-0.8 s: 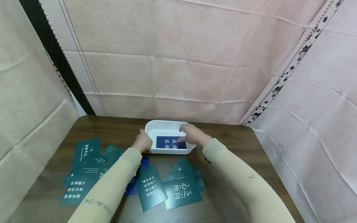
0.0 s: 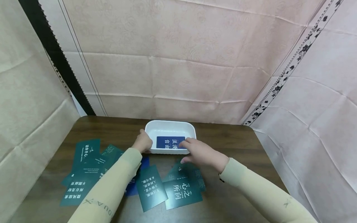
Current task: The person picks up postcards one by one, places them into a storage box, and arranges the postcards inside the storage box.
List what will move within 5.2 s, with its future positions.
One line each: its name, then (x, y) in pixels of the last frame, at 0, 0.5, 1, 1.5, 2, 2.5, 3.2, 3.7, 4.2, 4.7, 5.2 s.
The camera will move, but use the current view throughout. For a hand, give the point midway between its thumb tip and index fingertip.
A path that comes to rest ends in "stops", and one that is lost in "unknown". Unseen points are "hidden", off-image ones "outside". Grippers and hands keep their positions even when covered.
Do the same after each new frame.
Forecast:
green postcard with four large characters: (181, 193) (181, 193) (181, 193) (181, 193) (181, 193) (182, 193) (183, 191) (184, 187) (183, 183) (184, 158) (180, 135)
right hand: (179, 155) (179, 176) (183, 184) (183, 185) (182, 185) (183, 184) (184, 184) (186, 178) (186, 174) (190, 152) (187, 131)

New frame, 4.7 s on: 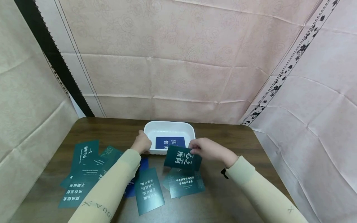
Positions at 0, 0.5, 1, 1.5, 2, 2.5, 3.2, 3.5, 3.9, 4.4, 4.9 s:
green postcard with four large characters: (183, 159) (179, 135) (171, 133) (170, 139) (170, 141) stops
right hand: (189, 153) (186, 131) (176, 129) (173, 135) (173, 136) (172, 138) (172, 138) (173, 138) (172, 138) (172, 137) (172, 141)

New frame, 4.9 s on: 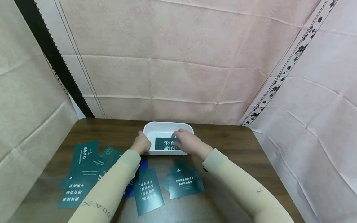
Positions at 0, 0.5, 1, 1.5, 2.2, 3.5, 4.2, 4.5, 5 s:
right hand: (172, 141) (175, 158) (179, 173) (182, 176) stops

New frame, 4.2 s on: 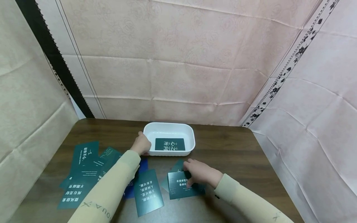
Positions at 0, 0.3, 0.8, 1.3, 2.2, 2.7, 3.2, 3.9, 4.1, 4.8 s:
green postcard with lines of small text: (186, 185) (186, 184) (185, 183) (185, 183) (183, 152) (180, 140) (171, 134) (169, 141) (170, 141) (169, 144)
right hand: (183, 178) (184, 177) (183, 176) (184, 173) (186, 146) (184, 133) (174, 128) (170, 136) (170, 136) (169, 140)

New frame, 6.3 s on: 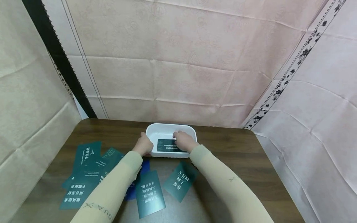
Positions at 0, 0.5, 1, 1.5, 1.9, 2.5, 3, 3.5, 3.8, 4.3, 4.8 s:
right hand: (173, 140) (176, 140) (171, 152) (172, 175) (176, 181) (176, 181) (177, 181) (176, 181) (173, 182) (173, 182) (176, 180)

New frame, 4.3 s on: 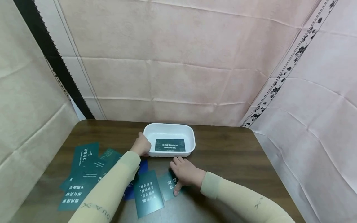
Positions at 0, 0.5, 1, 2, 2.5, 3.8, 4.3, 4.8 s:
green postcard with three short text lines: (176, 183) (180, 182) (183, 180) (184, 173) (183, 166) (175, 139) (173, 141) (170, 144)
right hand: (171, 181) (174, 179) (179, 175) (183, 165) (184, 158) (177, 132) (172, 137) (169, 140)

